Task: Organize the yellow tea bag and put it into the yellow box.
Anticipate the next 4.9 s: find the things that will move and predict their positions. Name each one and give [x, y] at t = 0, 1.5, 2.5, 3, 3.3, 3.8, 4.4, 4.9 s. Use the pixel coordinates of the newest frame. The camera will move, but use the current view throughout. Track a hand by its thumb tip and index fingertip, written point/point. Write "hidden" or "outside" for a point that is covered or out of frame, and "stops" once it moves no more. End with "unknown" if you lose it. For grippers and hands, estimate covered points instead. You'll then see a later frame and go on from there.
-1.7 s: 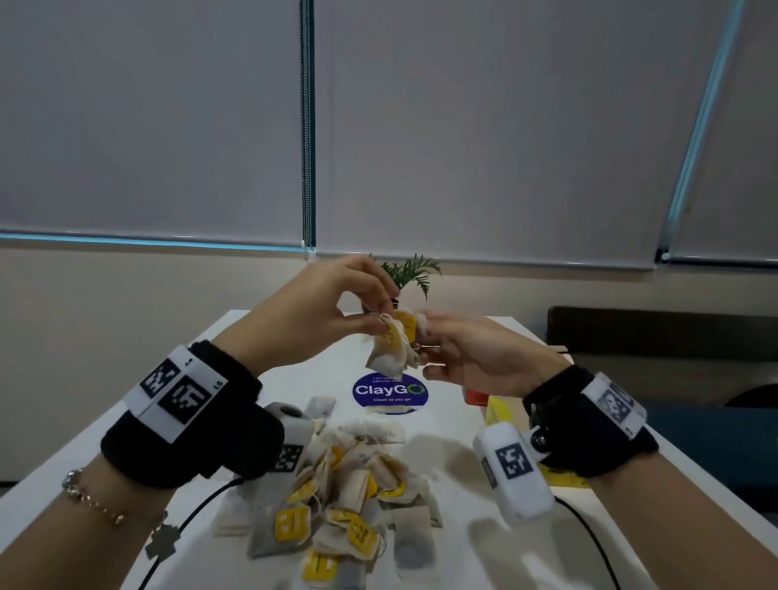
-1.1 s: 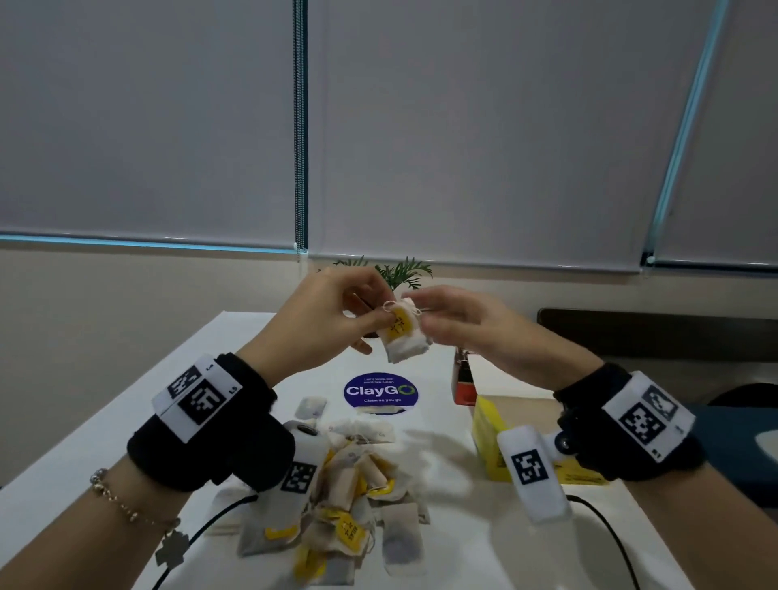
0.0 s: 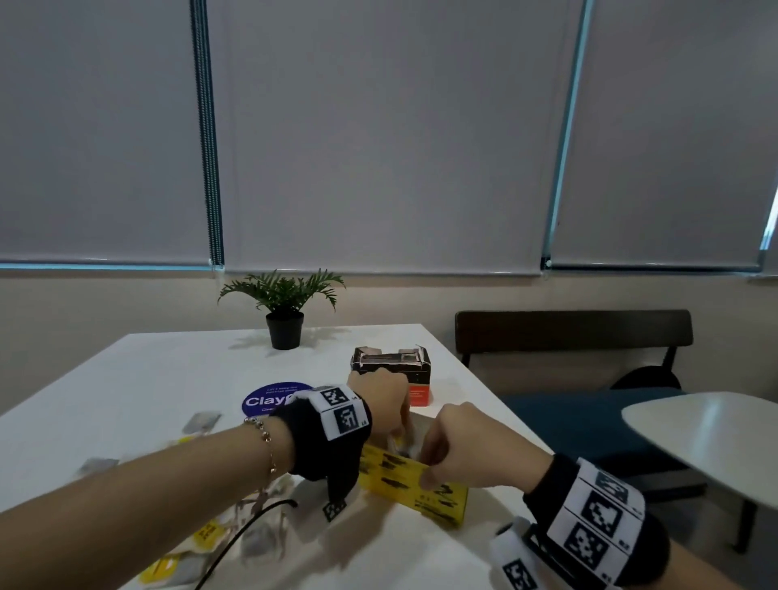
yellow cardboard tea box: [411, 477] [400, 480] [410, 465] [416, 457] stops
bunch of yellow-tagged tea bags: [401, 440] [381, 436] [376, 430] hidden hidden hidden hidden hidden
bunch of yellow-tagged tea bags: [127, 541] [127, 541] [127, 541] [127, 541] [127, 541] [128, 543] [184, 460] [211, 427]
left hand: [407, 424]/[404, 420] [375, 428]/[387, 416] [362, 387]/[368, 356] [209, 430]/[189, 441] [150, 542]/[170, 523] [138, 554]/[162, 519] [187, 447]/[182, 438] [204, 408]/[204, 402]
right hand: [416, 478]/[418, 461] [396, 498]/[400, 475] [414, 477]/[401, 455] [290, 480]/[295, 466] [205, 561]/[207, 531] [205, 532]/[221, 520] [257, 406]/[236, 413] [226, 409]/[246, 404]

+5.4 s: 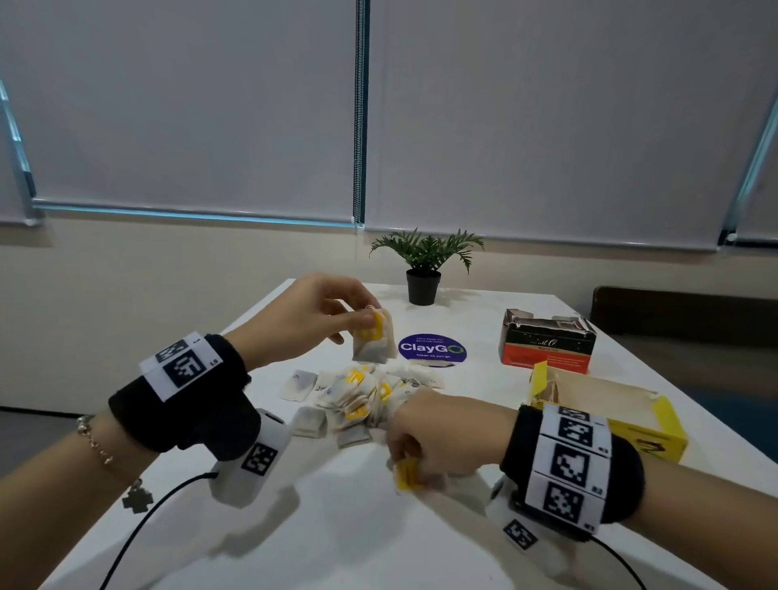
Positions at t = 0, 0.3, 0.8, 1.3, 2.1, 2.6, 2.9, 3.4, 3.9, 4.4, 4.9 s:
bunch of yellow-tagged tea bags: [373, 337] [353, 356] [387, 371] [379, 367] [512, 353] [637, 351] [637, 383] [602, 407] [583, 402] [590, 392] [590, 392]
yellow-tagged tea bag: [413, 473] [407, 409] [398, 359] hidden hidden hidden hidden hidden hidden hidden hidden
left hand: [374, 315]/[377, 313] [360, 335]/[356, 331] [388, 351]/[382, 350] [378, 348]/[377, 343] [516, 334]/[516, 328] [631, 337]/[628, 335] [627, 367]/[602, 363] [595, 383]/[583, 373] [587, 373]/[575, 367] [578, 373]/[587, 372] [573, 390]/[594, 368]
right hand: [407, 466]/[397, 460] [403, 390]/[410, 388] [397, 344]/[401, 352] [427, 442]/[424, 439] [520, 318]/[525, 320] [627, 367]/[623, 355] [634, 366]/[632, 379] [612, 396]/[624, 399] [623, 419]/[595, 419] [620, 403]/[598, 406] [616, 411]/[603, 411]

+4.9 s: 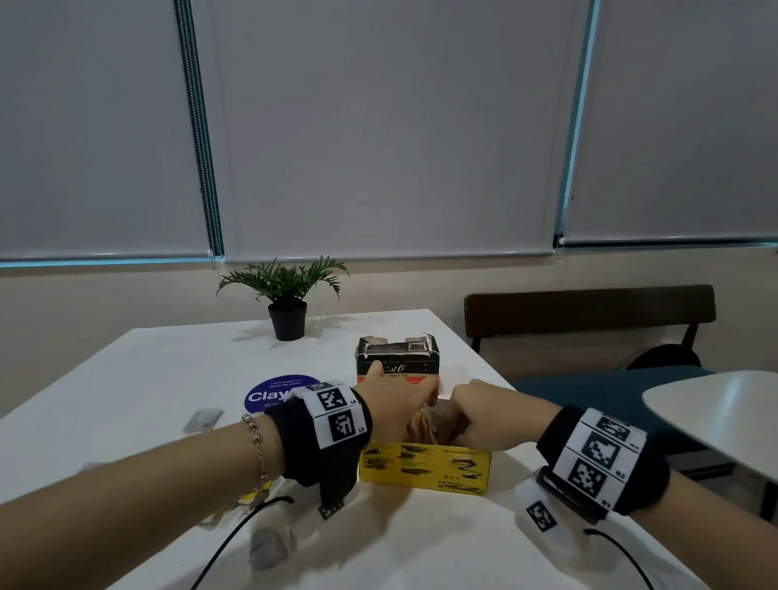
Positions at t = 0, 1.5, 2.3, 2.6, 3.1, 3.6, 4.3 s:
bunch of yellow-tagged tea bags: hidden hidden hidden [168, 497] [165, 421] [237, 367] [247, 352]
left hand: [408, 422]/[429, 394] [225, 431]/[246, 426] [168, 537]/[134, 508] [162, 509]/[145, 505] [180, 387]/[184, 393] [249, 336]/[239, 344] [247, 340]/[251, 323]
right hand: [447, 437]/[440, 437] [410, 392]/[410, 396] [274, 532]/[258, 527] [266, 478]/[244, 444] [257, 399]/[258, 392] [260, 347]/[264, 339] [268, 341]/[263, 311]

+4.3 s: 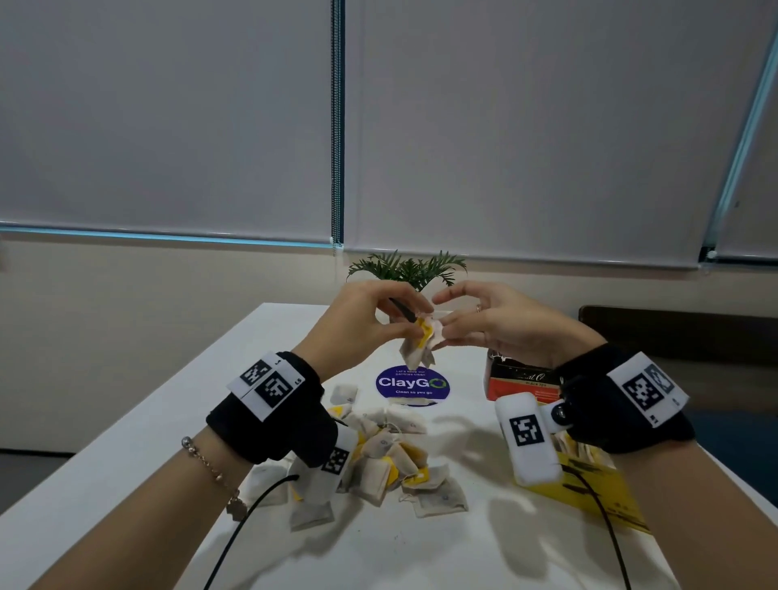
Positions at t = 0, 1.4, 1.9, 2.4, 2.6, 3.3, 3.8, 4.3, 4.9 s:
bunch of yellow-tagged tea bags: [421, 341] [403, 360] [369, 343] [398, 370] [398, 361] [367, 333] [366, 354] [374, 362] [394, 363]
yellow-tagged tea bag: hidden [421, 480] [421, 480] [421, 480] [421, 480] [417, 484] [439, 436] [408, 350] [402, 361]
left hand: [424, 329]/[430, 313] [410, 344]/[404, 335] [377, 326]/[376, 321] [394, 351]/[395, 347] [401, 344]/[397, 338] [369, 313]/[367, 305] [373, 332]/[378, 327] [380, 341]/[382, 338] [394, 345]/[393, 336]
right hand: [441, 332]/[432, 302] [413, 333]/[415, 309] [421, 446]/[408, 447] [410, 353]/[411, 344] [405, 343]/[416, 321] [420, 490]/[411, 462] [432, 432]/[432, 418] [409, 332]/[407, 331] [397, 328]/[408, 335]

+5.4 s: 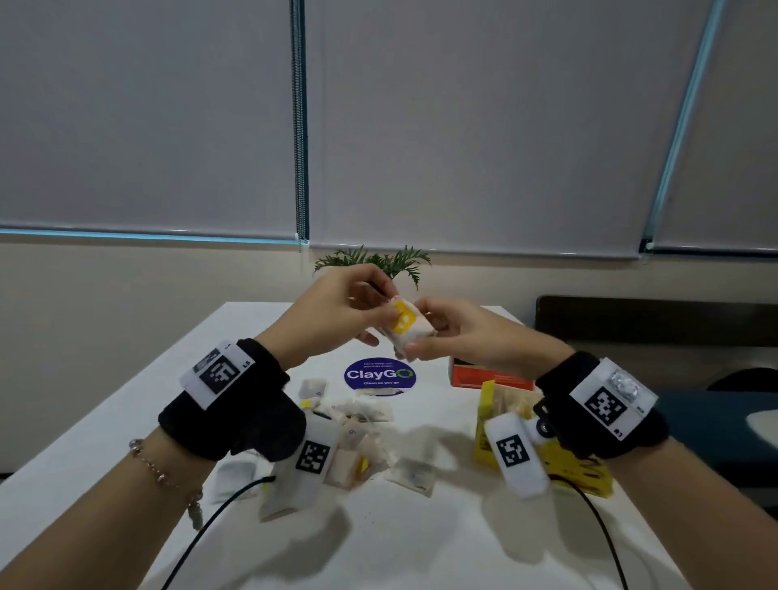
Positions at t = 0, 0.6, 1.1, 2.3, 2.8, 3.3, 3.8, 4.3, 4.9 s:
bunch of yellow-tagged tea bags: [407, 326] [590, 389] [575, 415] [587, 423] [590, 424] [584, 420] stops
left hand: [399, 311]/[397, 299] [569, 382]/[567, 376] [555, 400]/[547, 388] [587, 409]/[567, 396] [599, 413]/[571, 394] [569, 401]/[569, 387] [568, 404]/[568, 391] [557, 401]/[562, 390] [548, 410]/[555, 411]
right hand: [404, 344]/[400, 325] [582, 374]/[595, 379] [582, 415]/[595, 408] [602, 427]/[600, 437] [607, 430]/[610, 446] [605, 430]/[596, 433] [602, 423]/[585, 427] [605, 428]/[580, 425] [619, 406]/[599, 425]

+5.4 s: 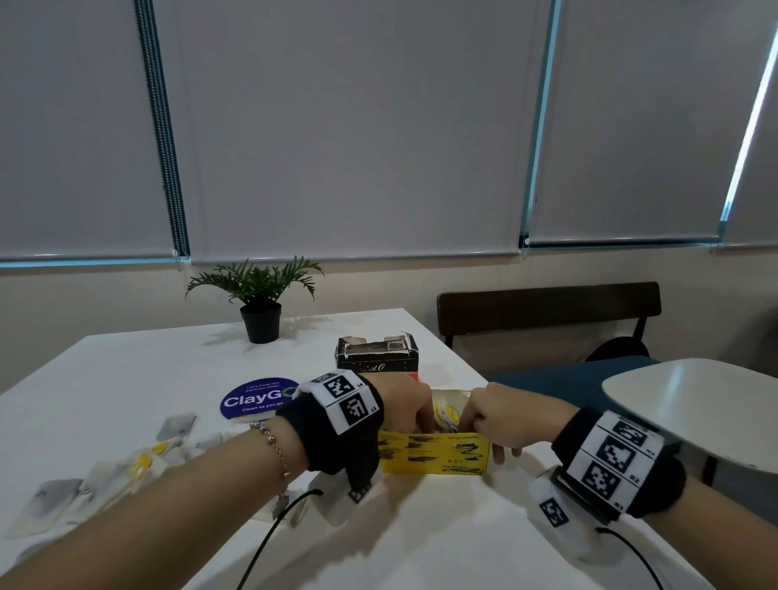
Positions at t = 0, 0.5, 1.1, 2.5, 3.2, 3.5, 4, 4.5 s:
bunch of yellow-tagged tea bags: hidden [102, 568] [81, 581] [162, 405] [201, 360] [214, 367] [205, 369] [167, 370]
left hand: [420, 425]/[435, 433] [278, 368]/[295, 369] [101, 567]/[84, 542] [180, 383]/[172, 384] [220, 337]/[211, 346] [222, 355]/[220, 349] [211, 353]/[208, 352] [179, 347]/[181, 343]
right hand: [480, 415]/[460, 437] [420, 382]/[407, 398] [261, 525]/[265, 495] [245, 370]/[250, 370] [233, 331]/[217, 344] [250, 337]/[214, 347] [254, 331]/[237, 331] [239, 516]/[236, 492]

